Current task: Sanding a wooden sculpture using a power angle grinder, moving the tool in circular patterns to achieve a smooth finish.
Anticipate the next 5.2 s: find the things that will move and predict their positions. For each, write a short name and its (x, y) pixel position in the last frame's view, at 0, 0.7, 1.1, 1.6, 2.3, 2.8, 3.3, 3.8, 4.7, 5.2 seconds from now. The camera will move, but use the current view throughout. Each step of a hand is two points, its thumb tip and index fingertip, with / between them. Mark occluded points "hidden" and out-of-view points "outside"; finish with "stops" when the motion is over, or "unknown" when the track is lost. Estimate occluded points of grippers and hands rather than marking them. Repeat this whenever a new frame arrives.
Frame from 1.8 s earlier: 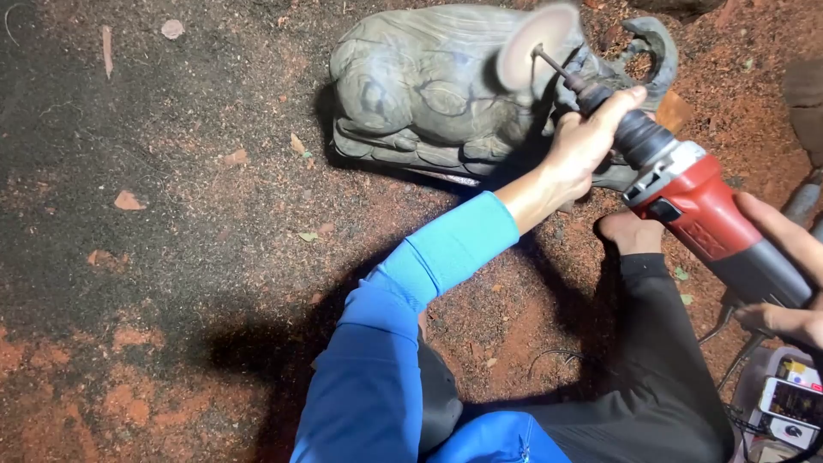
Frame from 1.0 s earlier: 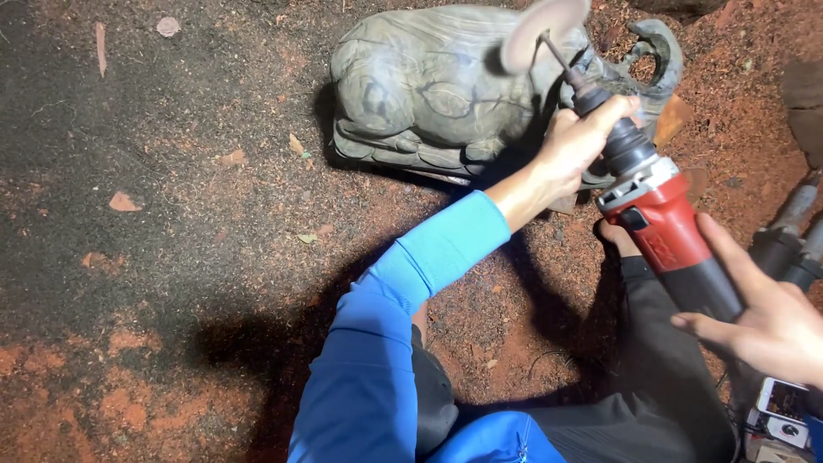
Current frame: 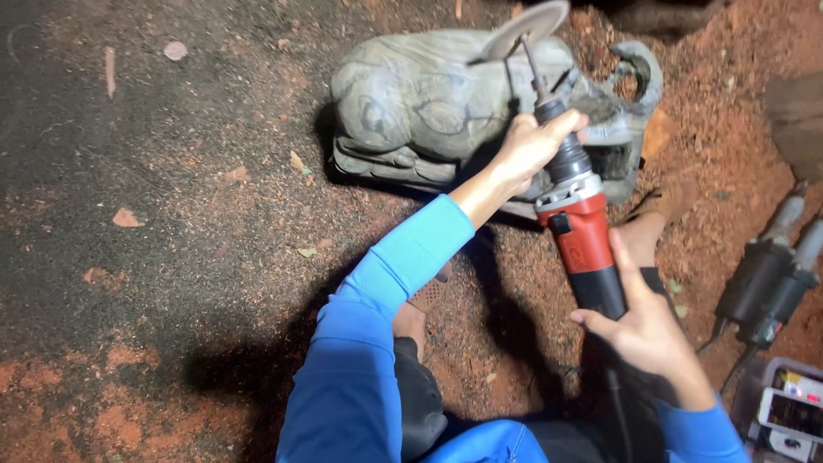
red and black grinder with sanding disc: (574, 215) (540, 225) (545, 236) (523, 216) (504, 202) (507, 212) (514, 218) (526, 232) (511, 215) (510, 246)
left hand: (580, 121)/(579, 132) (562, 143)/(553, 154) (571, 152)/(562, 165) (557, 134)/(541, 145) (540, 120)/(531, 131) (550, 140)/(536, 147) (561, 142)/(543, 150) (575, 159)/(556, 162) (552, 137)/(538, 145) (549, 169)/(532, 174)
right hand: (581, 322)/(617, 229) (530, 321)/(573, 247) (529, 328)/(574, 258) (506, 302)/(549, 231) (480, 290)/(528, 221) (480, 295)/(531, 229) (481, 299)/(535, 237) (491, 318)/(548, 253) (487, 300)/(534, 233) (489, 331)/(532, 265)

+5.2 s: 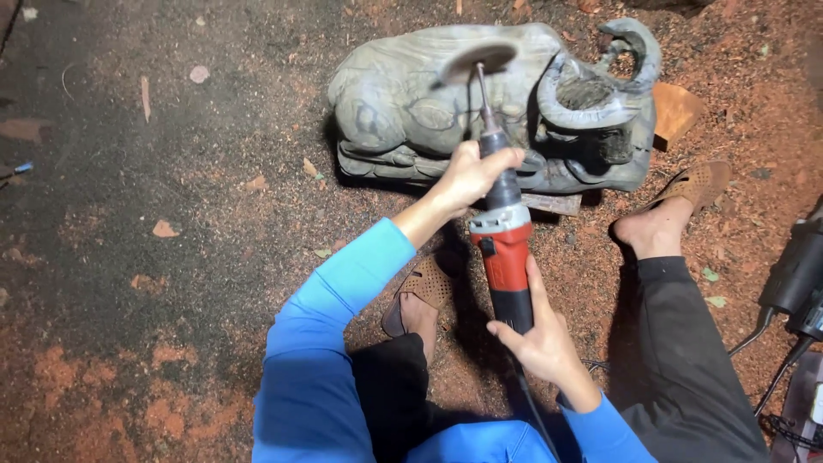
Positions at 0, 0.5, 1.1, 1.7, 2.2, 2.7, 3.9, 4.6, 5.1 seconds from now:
red and black grinder with sanding disc: (503, 238) (410, 266) (387, 298) (447, 268) (502, 198) (501, 169) (487, 183) (462, 183) (450, 185)
grey wooden buffalo sculpture: (489, 108) (489, 108) (498, 98) (493, 74) stops
left hand: (532, 156)/(520, 162) (372, 180)/(363, 184) (328, 242)/(328, 231) (429, 187)/(426, 183) (528, 110)/(516, 118) (511, 78)/(510, 79) (496, 91)/(498, 102) (459, 96)/(458, 100) (445, 98)/(447, 104)
right hand: (487, 324)/(531, 254) (550, 225)/(577, 186) (608, 115)/(644, 87) (496, 338)/(486, 254) (487, 280)/(532, 203) (494, 251)/(529, 168) (470, 266)/(512, 185) (459, 265)/(488, 182) (457, 268)/(481, 184)

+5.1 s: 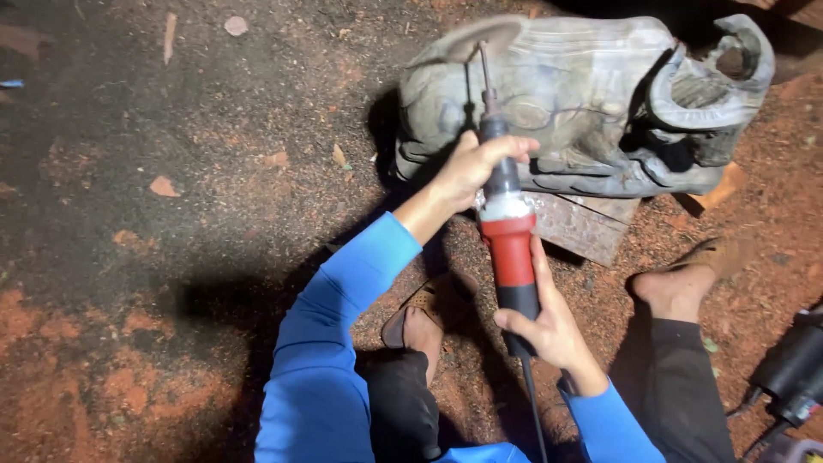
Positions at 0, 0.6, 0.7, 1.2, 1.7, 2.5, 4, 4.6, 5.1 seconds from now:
red and black grinder with sanding disc: (508, 228) (496, 222) (493, 238) (492, 261) (483, 263) (449, 289) (422, 296) stops
left hand: (536, 142)/(528, 144) (519, 140)/(500, 142) (514, 155)/(500, 152) (483, 192)/(491, 163) (463, 197)/(469, 200) (437, 229)/(449, 222) (428, 241)/(423, 209) (432, 245)/(430, 212) (446, 252)/(447, 240)
right hand: (492, 314)/(535, 233) (483, 310)/(520, 226) (481, 324)/(518, 241) (507, 351)/(517, 266) (506, 349)/(507, 270) (456, 370)/(466, 301) (422, 364)/(438, 300) (416, 361)/(437, 300) (415, 359)/(439, 300)

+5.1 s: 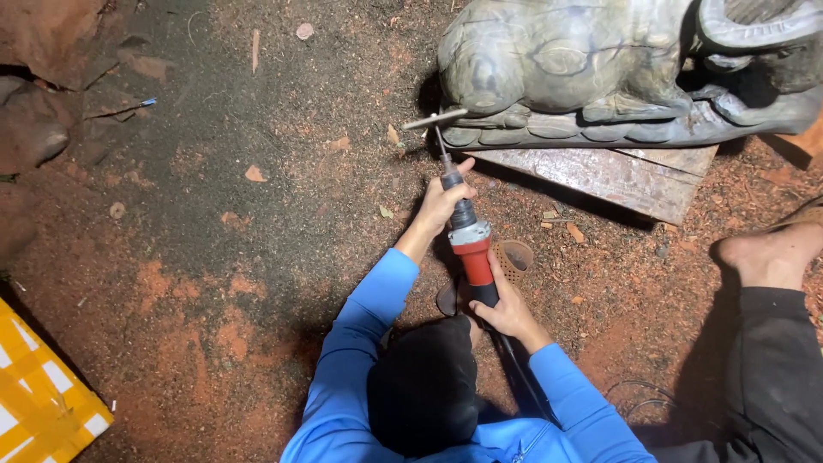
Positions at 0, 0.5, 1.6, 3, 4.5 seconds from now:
red and black grinder with sanding disc: (471, 247) (453, 266) (446, 271) (501, 238) (483, 211)
left hand: (479, 194)/(482, 184) (424, 205)/(434, 189) (410, 215)/(415, 205) (518, 181)/(502, 180) (526, 163)/(516, 153)
right hand: (468, 306)/(488, 249) (575, 168)/(647, 146) (608, 108)/(654, 79) (484, 284)/(504, 242) (437, 274)/(459, 253)

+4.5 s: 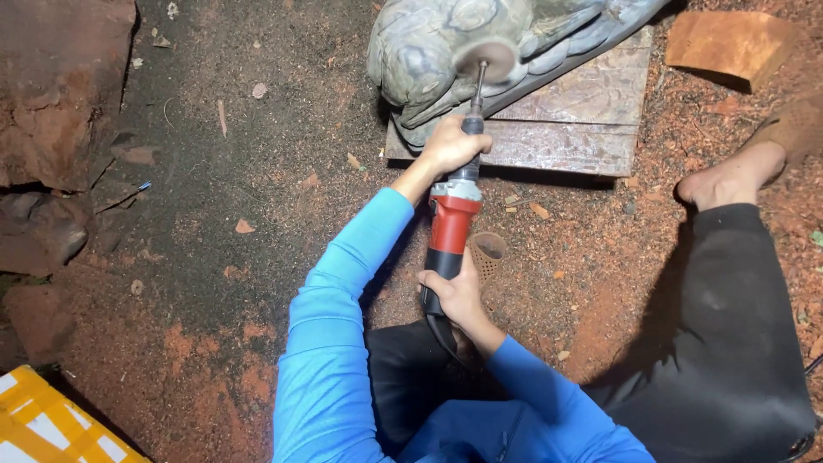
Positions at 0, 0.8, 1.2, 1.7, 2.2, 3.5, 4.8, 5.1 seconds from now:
red and black grinder with sanding disc: (457, 205) (455, 204) (444, 194) (482, 205) (510, 190) (471, 202) (524, 197) (554, 182)
left hand: (493, 149)/(484, 142) (493, 149)/(483, 141) (477, 131)/(463, 119) (514, 149)/(503, 147) (540, 123)/(529, 124) (495, 140)/(481, 130) (539, 130)/(528, 128) (562, 110)/(550, 102)
right hand: (418, 272)/(437, 249) (413, 268)/(432, 248) (414, 265)/(439, 228) (448, 273)/(469, 244) (482, 253)/(507, 215) (448, 264)/(475, 226) (512, 260)/(530, 217) (545, 249)/(562, 200)

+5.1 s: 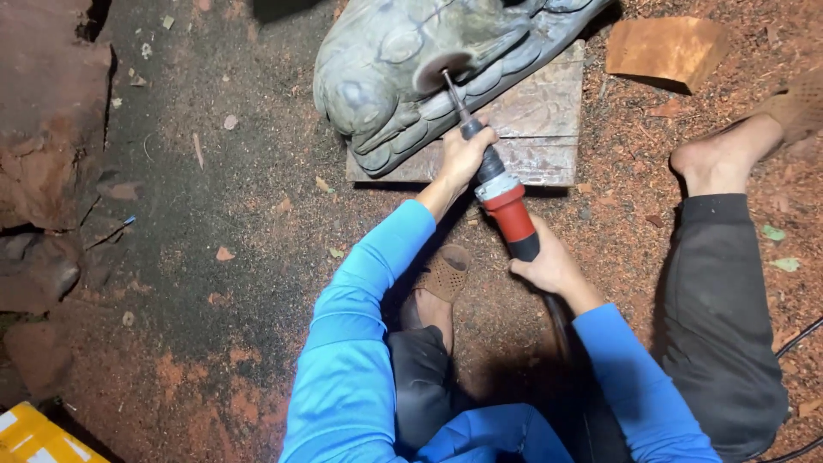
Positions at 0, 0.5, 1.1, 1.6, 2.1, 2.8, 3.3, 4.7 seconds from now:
red and black grinder with sanding disc: (504, 199) (522, 188) (513, 195) (509, 199) (500, 198) (526, 174) (523, 160) (553, 114)
left hand: (501, 131)/(492, 124) (510, 123)/(502, 111) (502, 130)/(495, 118) (498, 134)/(489, 117) (487, 133)/(481, 112) (528, 97)/(522, 103) (512, 91)/(514, 96) (509, 46)/(519, 46)
right hand: (502, 265)/(517, 215) (533, 253)/(543, 200) (526, 256)/(537, 206) (527, 262)/(543, 195) (511, 272)/(527, 202) (523, 247)/(549, 174) (537, 244)/(553, 161) (607, 215)/(586, 104)

